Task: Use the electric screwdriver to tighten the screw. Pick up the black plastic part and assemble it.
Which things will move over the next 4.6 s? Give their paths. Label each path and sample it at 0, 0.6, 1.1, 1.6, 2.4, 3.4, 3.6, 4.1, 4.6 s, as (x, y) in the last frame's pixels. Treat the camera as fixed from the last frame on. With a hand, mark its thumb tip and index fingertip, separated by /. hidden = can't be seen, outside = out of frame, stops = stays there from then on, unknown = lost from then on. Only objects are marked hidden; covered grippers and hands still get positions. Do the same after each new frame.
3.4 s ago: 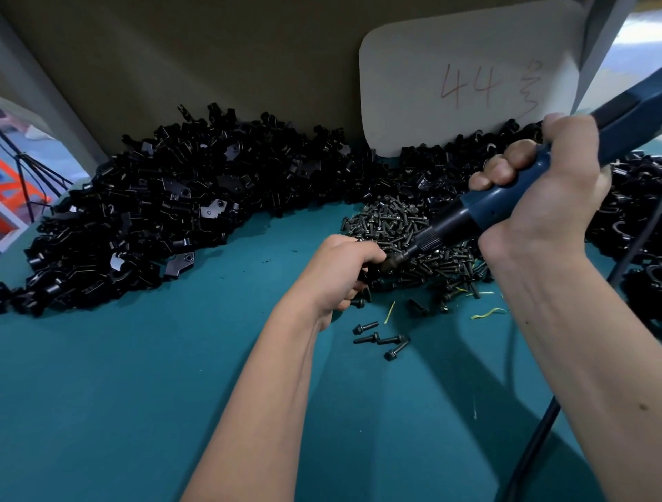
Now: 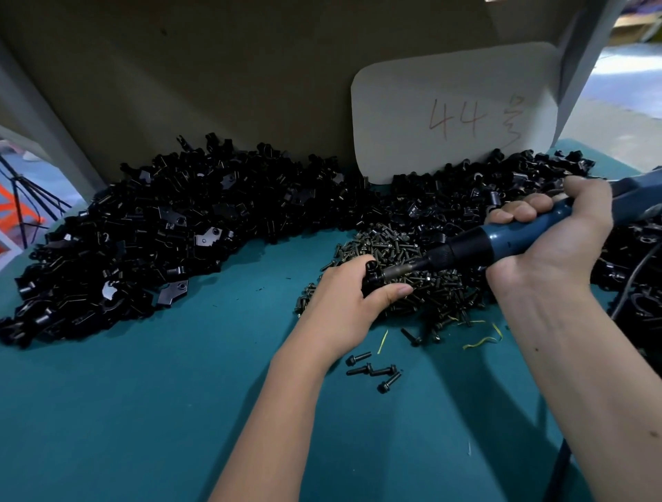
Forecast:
blue electric screwdriver: hidden (526, 232) (528, 236) (531, 228) (540, 217) (435, 259) (429, 279) (431, 291) (431, 291)
black ring clamp assembly: hidden (372, 283) (376, 282) (376, 280) (323, 270) (338, 252) (346, 255) (389, 226) hidden

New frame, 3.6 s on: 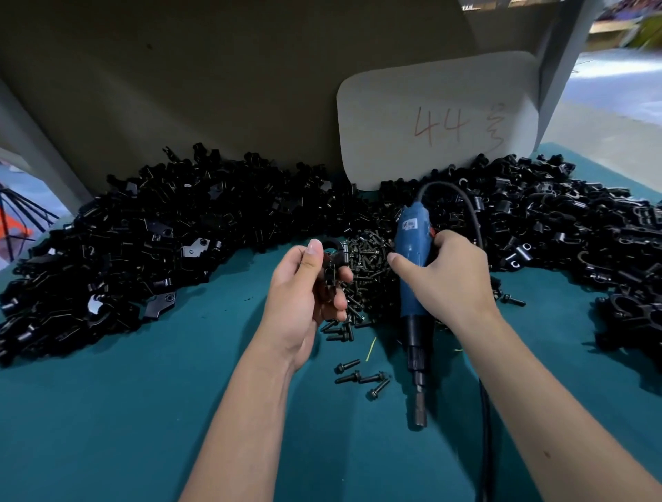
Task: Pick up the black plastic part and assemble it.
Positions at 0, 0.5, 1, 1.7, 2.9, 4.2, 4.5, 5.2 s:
blue electric screwdriver: (414, 285) (415, 299) stops
black ring clamp assembly: (332, 263) (372, 234) hidden hidden hidden hidden hidden hidden
black plastic bracket with flat tab: (194, 247) (194, 247) (194, 247) (194, 247) hidden (335, 260) (342, 262) (340, 266)
black half-ring clamp cap: hidden hidden hidden (514, 267) (311, 271) (384, 240) (365, 249) (353, 263)
left hand: (316, 239)/(333, 256) (380, 228)/(384, 244) (584, 297)/(584, 314) (492, 276)/(525, 278) (225, 277)/(198, 244) (345, 276)/(327, 254) (350, 273)/(342, 243) (349, 277)/(346, 254)
right hand: (389, 251)/(420, 258) (386, 225)/(390, 246) (581, 298)/(624, 309) (515, 278)/(501, 274) (291, 275)/(295, 276) (379, 256)/(376, 227) (368, 270)/(362, 237) (353, 284)/(347, 255)

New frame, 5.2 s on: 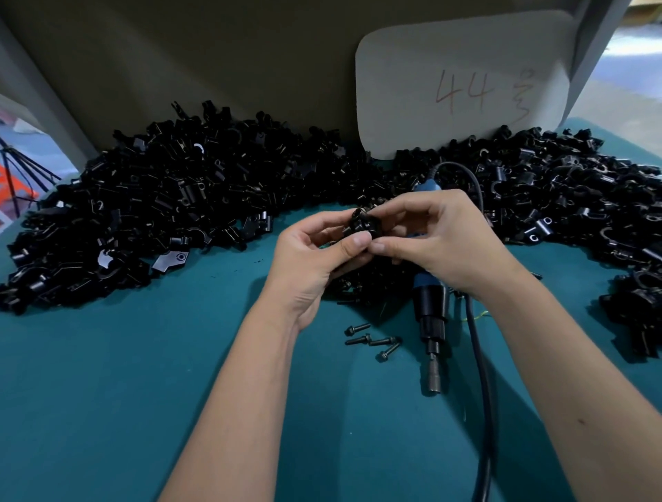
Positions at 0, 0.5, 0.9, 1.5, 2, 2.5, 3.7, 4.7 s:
black plastic bracket with flat tab: (357, 227) (361, 231) (310, 229) (309, 230) (340, 235) (346, 237) (358, 241) (338, 252)
black half-ring clamp cap: (370, 225) (373, 227) (323, 217) (324, 215) (355, 225) (362, 228) (373, 225) (354, 243)
dark flange screw: (357, 329) (357, 329) (365, 298) (376, 252) (386, 213) (378, 225) hidden hidden
left hand: (366, 239)/(364, 215) (365, 240)/(365, 222) (316, 219)/(307, 213) (315, 214)/(309, 214) (355, 240)/(351, 228) (367, 247)/(356, 229) (377, 239)/(375, 225) (350, 210)/(378, 219)
right hand: (369, 247)/(365, 217) (370, 246)/(368, 215) (348, 343)/(349, 310) (350, 282)/(342, 289) (396, 214)/(383, 207) (387, 218)/(379, 231) (375, 202)/(404, 219) (356, 218)/(355, 228)

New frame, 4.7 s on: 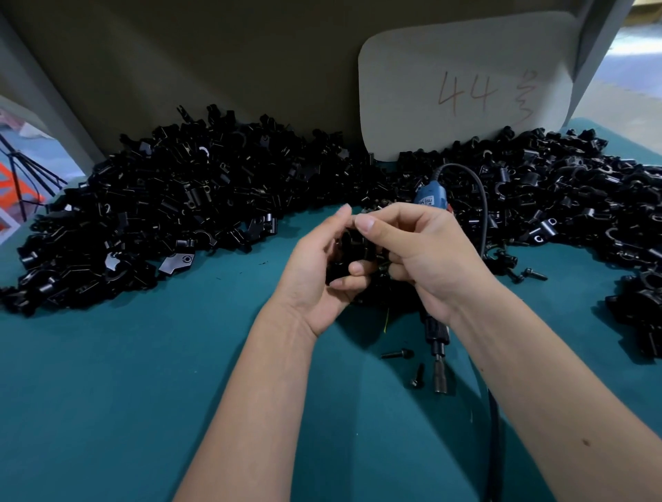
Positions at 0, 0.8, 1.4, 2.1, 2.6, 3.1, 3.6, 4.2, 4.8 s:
black plastic bracket with flat tab: (344, 254) (349, 249) (343, 247) (343, 236) (348, 237) (370, 240) (369, 239) (372, 234) (368, 230)
black half-ring clamp cap: (359, 244) (362, 240) (361, 236) (360, 220) (363, 227) (384, 233) (383, 236) (387, 233) (376, 218)
dark flange screw: hidden hidden hidden hidden (407, 193) (397, 198) (378, 208) hidden hidden
left hand: (355, 211)/(382, 220) (350, 208)/(385, 216) (342, 211)/(370, 221) (345, 208)/(367, 210) (343, 213)/(355, 222) (373, 230)/(373, 223) (380, 227)/(382, 215) (381, 234)/(375, 222) (383, 236)/(370, 220)
right hand: (360, 219)/(360, 229) (364, 218)/(368, 225) (365, 212)/(354, 223) (407, 199)/(392, 193) (405, 202)/(411, 188) (393, 201)/(403, 189) (382, 211)/(388, 206) (381, 212)/(379, 210) (379, 200)/(385, 223)

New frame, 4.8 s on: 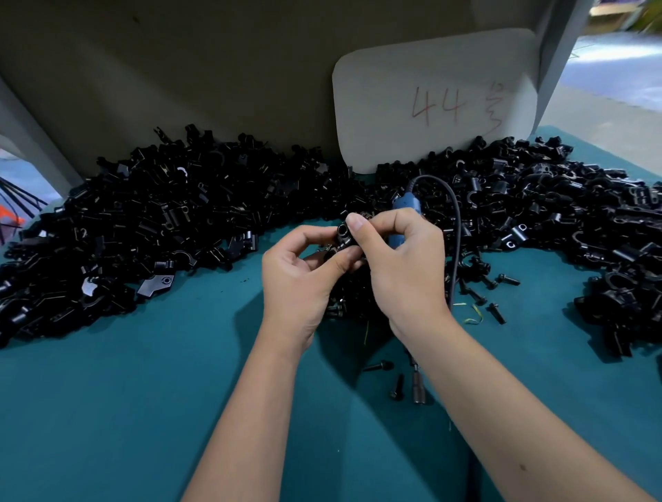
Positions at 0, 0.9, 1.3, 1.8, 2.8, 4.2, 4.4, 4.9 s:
black plastic bracket with flat tab: (342, 245) (333, 250) (338, 247) (345, 251) (336, 250) (330, 268) stops
black half-ring clamp cap: (350, 234) (347, 241) (350, 241) (355, 244) (354, 241) (343, 255) stops
left hand: (357, 251)/(344, 235) (356, 258)/(342, 236) (347, 251)/(338, 236) (354, 258)/(348, 241) (336, 242)/(342, 238) (349, 263)/(351, 256) (346, 260)/(348, 254) (341, 258)/(343, 256)
right hand: (352, 216)/(359, 238) (354, 218)/(374, 265) (358, 235)/(353, 237) (358, 218)/(373, 258) (369, 217)/(381, 247) (346, 235)/(380, 268) (349, 228)/(369, 258) (348, 236)/(363, 260)

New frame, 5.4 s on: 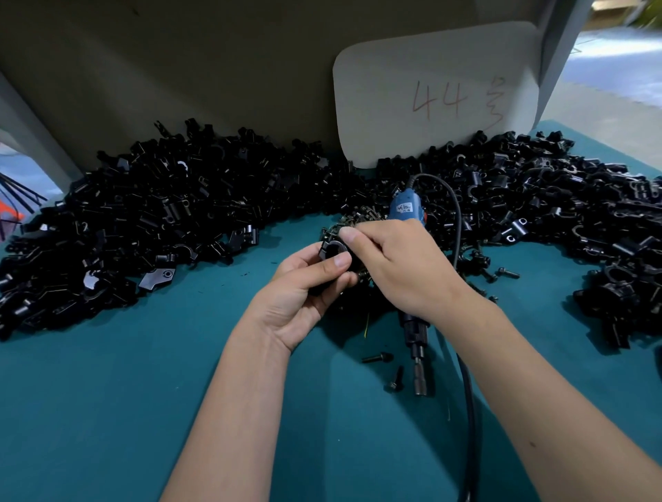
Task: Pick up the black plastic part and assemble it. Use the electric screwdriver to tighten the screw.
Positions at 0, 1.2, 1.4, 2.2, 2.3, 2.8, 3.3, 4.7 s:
blue electric screwdriver: (413, 319) (413, 319) (413, 319) (413, 319) (413, 319) (408, 271) (451, 199) (523, 169)
black plastic bracket with flat tab: (330, 261) (343, 268) (341, 267) (342, 268) (342, 266) (318, 266) (321, 267) (351, 289)
black half-ring clamp cap: (343, 247) hidden hidden hidden hidden (330, 252) (335, 257) (364, 289)
left hand: (349, 256)/(353, 245) (353, 251)/(362, 244) (351, 256)/(361, 245) (347, 262)/(348, 257) (350, 258)/(347, 253) (332, 229)/(324, 242) (333, 249)/(328, 247) (367, 277)/(361, 274)
right hand: (344, 228)/(375, 264) (350, 231)/(361, 241) (350, 231)/(362, 249) (346, 232)/(366, 265) (346, 225)/(370, 266) (385, 242)/(433, 233) (474, 144)/(436, 173) (505, 123)/(509, 151)

